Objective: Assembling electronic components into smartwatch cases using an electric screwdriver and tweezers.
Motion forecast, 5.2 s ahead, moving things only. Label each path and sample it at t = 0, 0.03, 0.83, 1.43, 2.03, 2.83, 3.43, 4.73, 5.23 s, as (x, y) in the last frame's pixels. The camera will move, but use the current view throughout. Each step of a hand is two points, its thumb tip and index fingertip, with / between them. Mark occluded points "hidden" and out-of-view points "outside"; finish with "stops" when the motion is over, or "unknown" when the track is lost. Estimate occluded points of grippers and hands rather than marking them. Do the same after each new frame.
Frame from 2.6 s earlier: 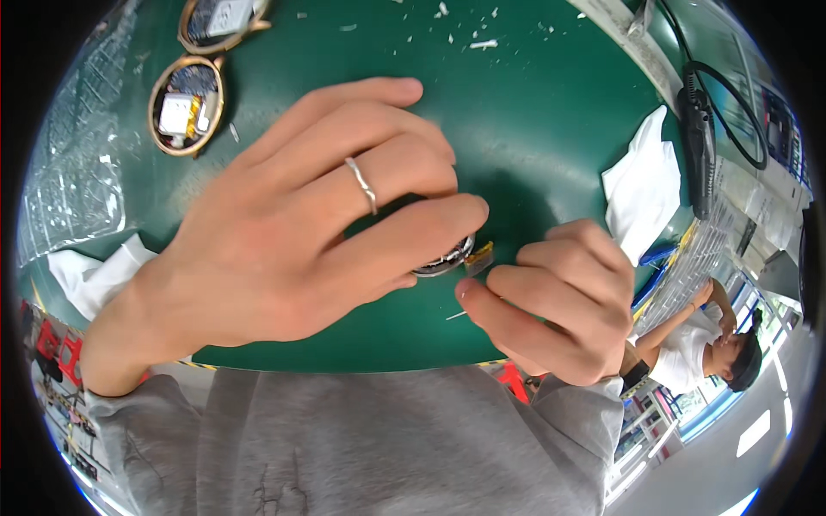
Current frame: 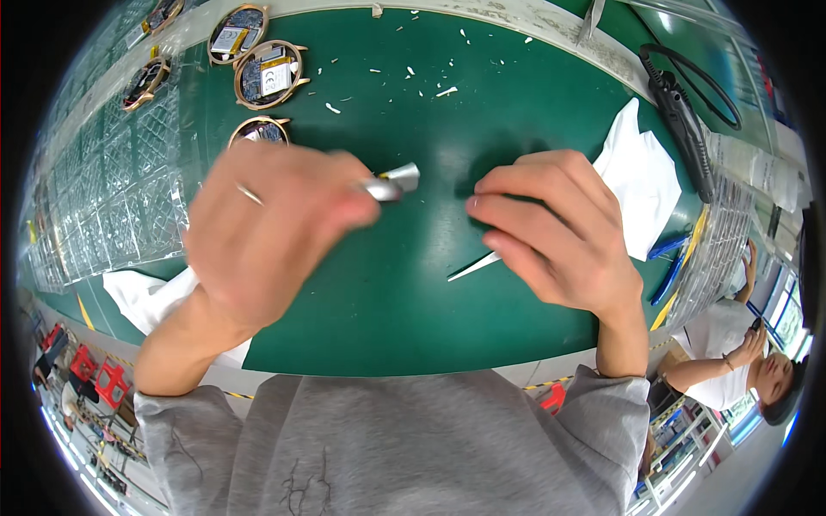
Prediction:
silver smartwatch case with battery: (381, 190) (394, 222) (433, 235) (424, 242) (429, 234) (463, 234) (461, 226) (463, 245) (464, 249)
black electric screwdriver: (684, 132) (684, 132) (684, 132) (684, 132) (791, 206) (688, 339) (690, 344) (626, 373) (620, 362)
left hand: (354, 215)/(347, 193) (376, 246)/(370, 224) (387, 260)/(423, 218) (393, 277)/(448, 186) (400, 261)/(442, 183) (433, 269)/(453, 235) (411, 216)/(463, 131) (431, 268)/(485, 188) (431, 271)/(477, 194)
right hand: (500, 226)/(494, 203) (501, 232)/(494, 210) (512, 246)/(501, 218) (569, 204)/(567, 187) (774, 199)/(792, 187) unknown

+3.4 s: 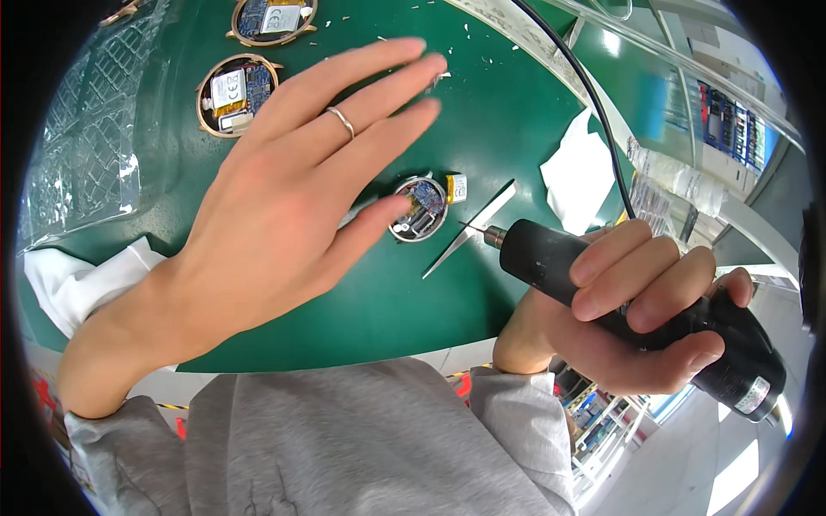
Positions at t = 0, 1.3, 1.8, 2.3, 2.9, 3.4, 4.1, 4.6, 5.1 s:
silver smartwatch case with battery: (417, 209) (414, 229) (414, 233) (415, 232) (413, 245) (419, 241) hidden hidden (407, 256)
black electric screwdriver: (632, 310) (575, 333) (561, 324) (563, 327) (553, 320) (550, 319) (567, 305) (561, 312) (566, 335)
left hand: (362, 197)/(434, 119) (377, 251)/(443, 175) (376, 255)/(434, 180) (374, 252)/(427, 186) (383, 254)/(477, 176) (374, 259)/(466, 178) (370, 249)/(453, 183) (381, 273)/(449, 201) (381, 277)/(420, 226)
right hand: (711, 383)/(750, 283) (692, 413)/(724, 321) (693, 398)/(717, 330) (694, 411)/(702, 364) (692, 406)/(708, 348) (692, 411)/(703, 351) (711, 374)/(700, 335) (705, 405)/(716, 353) (699, 417)/(720, 356)

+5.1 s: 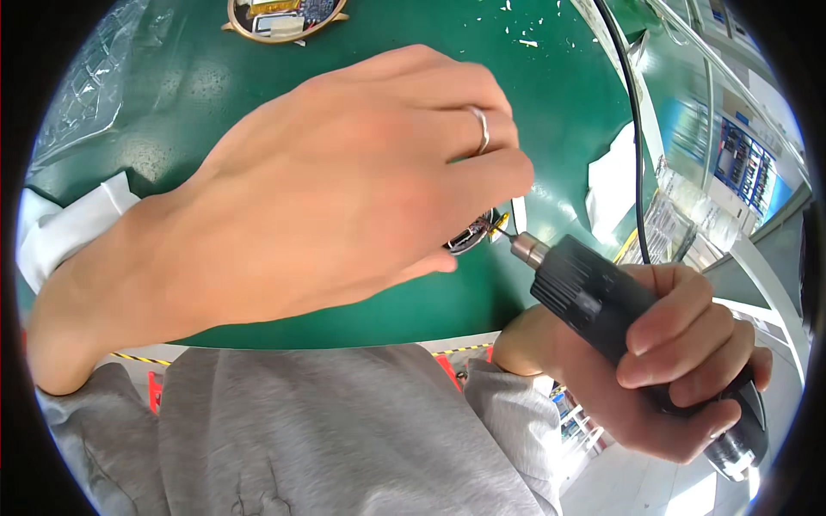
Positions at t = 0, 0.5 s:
left hand: (430, 251)/(494, 201) (420, 240)/(513, 186)

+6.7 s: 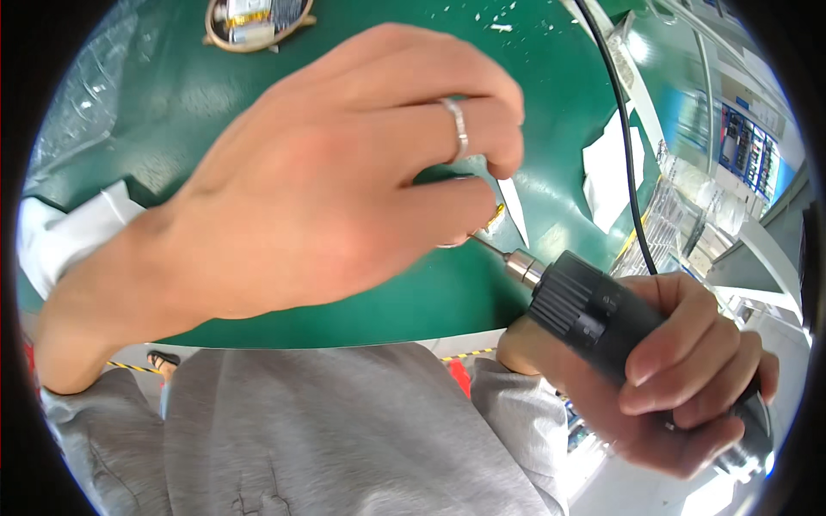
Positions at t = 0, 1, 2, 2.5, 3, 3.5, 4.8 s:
silver smartwatch case with battery: (478, 230) (422, 227) (424, 275) (428, 267) (411, 270) (411, 269) hidden
black electric screwdriver: (639, 351) (637, 134) stops
metal tweezers: (511, 200) (511, 200) (484, 198) (474, 197) (474, 132) (544, 155) (544, 155)
small white cloth: (612, 170) (612, 170) (612, 170) (612, 170) (612, 170) (597, 152) (430, 127)
left hand: (433, 217)/(443, 199) (388, 266)/(453, 232) (395, 303)/(446, 273) (395, 302)/(428, 270) (393, 307)/(412, 265) (383, 304)/(433, 269) unknown
right hand: (732, 453)/(757, 401) (564, 138)/(589, 125) (382, 83)/(380, 65) (463, 143)/(470, 137) (464, 49)/(465, 12) (604, 162)/(612, 145) (376, 173)/(416, 64)

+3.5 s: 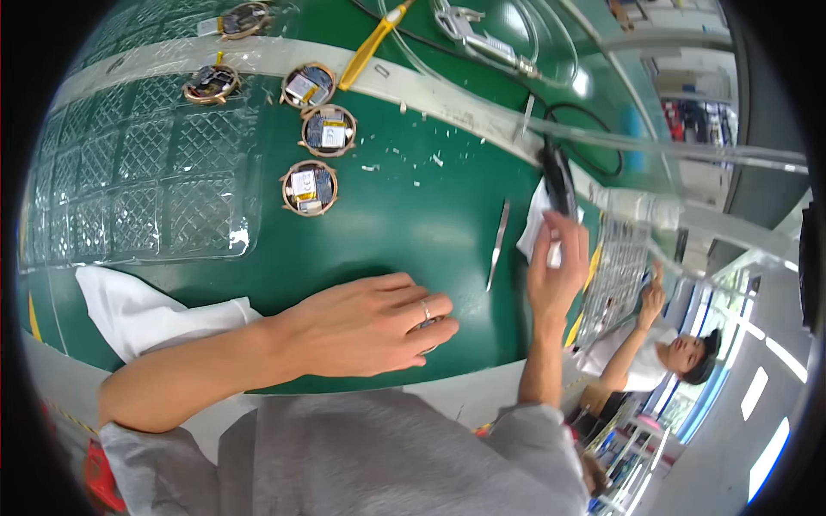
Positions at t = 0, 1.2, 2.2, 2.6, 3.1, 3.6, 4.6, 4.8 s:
silver smartwatch case with battery: (427, 333) (394, 151) (391, 148) (424, 213) (412, 249) (410, 243) (418, 267) (415, 264)
small white cloth: (539, 226) (425, 243) (439, 240) (556, 257) stops
left hand: (412, 359)/(441, 329) (413, 200)/(397, 121) (405, 185)/(385, 113) (418, 256)/(435, 175) (405, 286)/(433, 215) (398, 282)/(417, 205) (397, 293)/(430, 217) (394, 294)/(438, 229)
right hand: (547, 230)/(549, 216) (396, 275)/(411, 205) (363, 302)/(413, 217) (554, 258)/(569, 225) (431, 249)/(441, 229) (427, 237)/(442, 227) (444, 246)/(453, 231) (498, 236)/(515, 235)

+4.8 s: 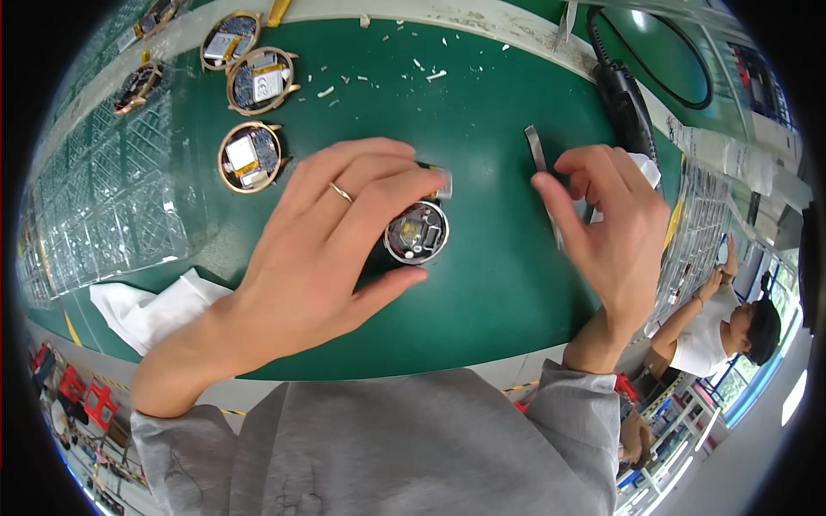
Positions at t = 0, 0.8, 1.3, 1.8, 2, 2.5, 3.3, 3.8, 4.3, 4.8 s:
silver smartwatch case with battery: (416, 232) (429, 248) (419, 248) (429, 244) (426, 245) (426, 254) (430, 253) (424, 257) (427, 267) (439, 268)
metal tweezers: (543, 178) (586, 223) (578, 188) (464, 232) (462, 225) (508, 231) (614, 251) (533, 270) (521, 307) (531, 289)
left hand: (399, 270)/(437, 183) (403, 272)/(452, 201) (388, 270)/(438, 178) (394, 266)/(445, 160) (395, 262)/(442, 152) (412, 254)/(463, 162) (412, 265)/(436, 184) (400, 254)/(439, 171) (390, 259)/(434, 171) (405, 259)/(429, 168)
right hand: (543, 182)/(566, 180) (569, 202)/(568, 163) (537, 226)/(523, 194) (478, 230)/(469, 208) (473, 230)/(465, 207) (475, 237)/(468, 221) (594, 269)/(587, 214) (462, 248)/(454, 224) (452, 261)/(436, 237) (452, 266)/(443, 246)

